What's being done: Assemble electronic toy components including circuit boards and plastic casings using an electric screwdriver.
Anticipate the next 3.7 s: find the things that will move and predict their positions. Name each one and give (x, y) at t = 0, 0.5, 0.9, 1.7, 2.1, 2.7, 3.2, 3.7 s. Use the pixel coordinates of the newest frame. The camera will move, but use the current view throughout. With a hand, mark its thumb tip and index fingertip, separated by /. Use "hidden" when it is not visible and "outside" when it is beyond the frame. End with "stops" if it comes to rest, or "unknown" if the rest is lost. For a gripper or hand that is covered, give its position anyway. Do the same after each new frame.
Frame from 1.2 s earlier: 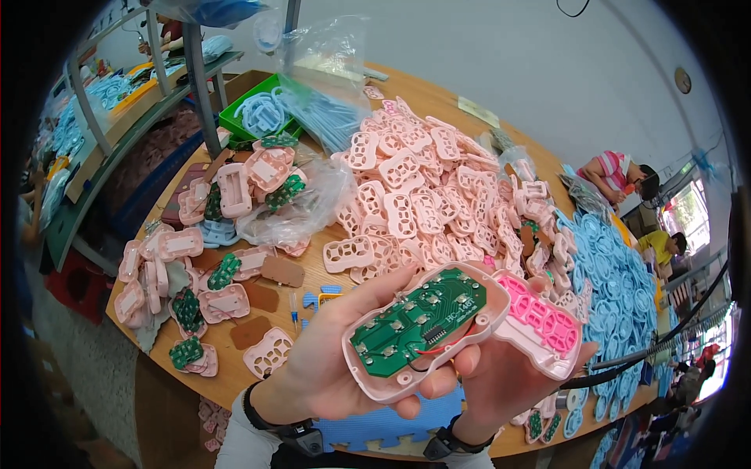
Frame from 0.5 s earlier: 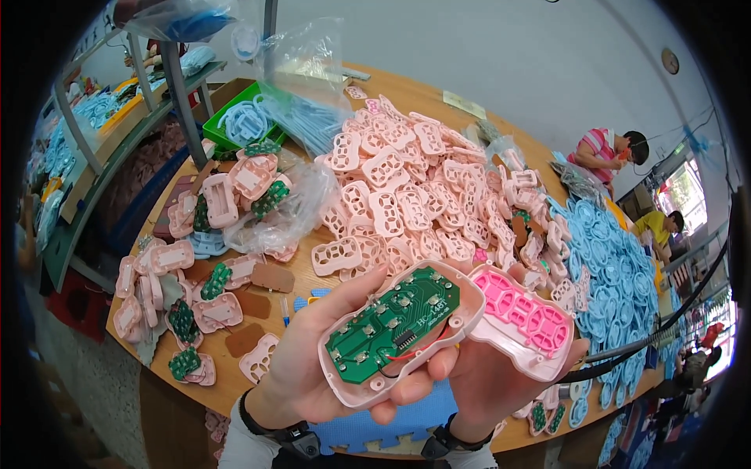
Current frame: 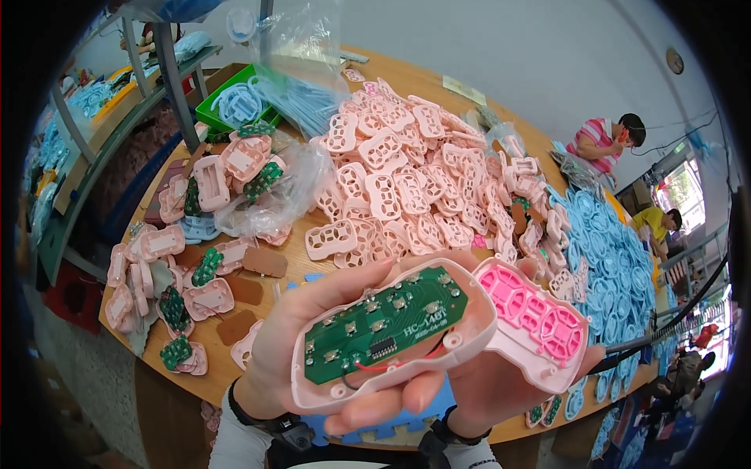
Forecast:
pink casing with green circuit board: (391, 332) (372, 287) (371, 310) (360, 322) (336, 320) (359, 325) (379, 307) (444, 318)
pink casing with bright pink buttons: (532, 322) (536, 333) (490, 325) (451, 357) (420, 379) (436, 403) (439, 406) (460, 401)
left hand: (370, 258)/(451, 275) (303, 221)/(392, 197) (234, 231)/(394, 194) (232, 250)/(370, 209) (234, 225)/(388, 219) (266, 224)/(420, 236) (313, 229)/(430, 234) (460, 300)/(475, 258)
right hand: (591, 350)/(520, 258) (608, 373)/(542, 263) (615, 366)/(541, 264) unknown

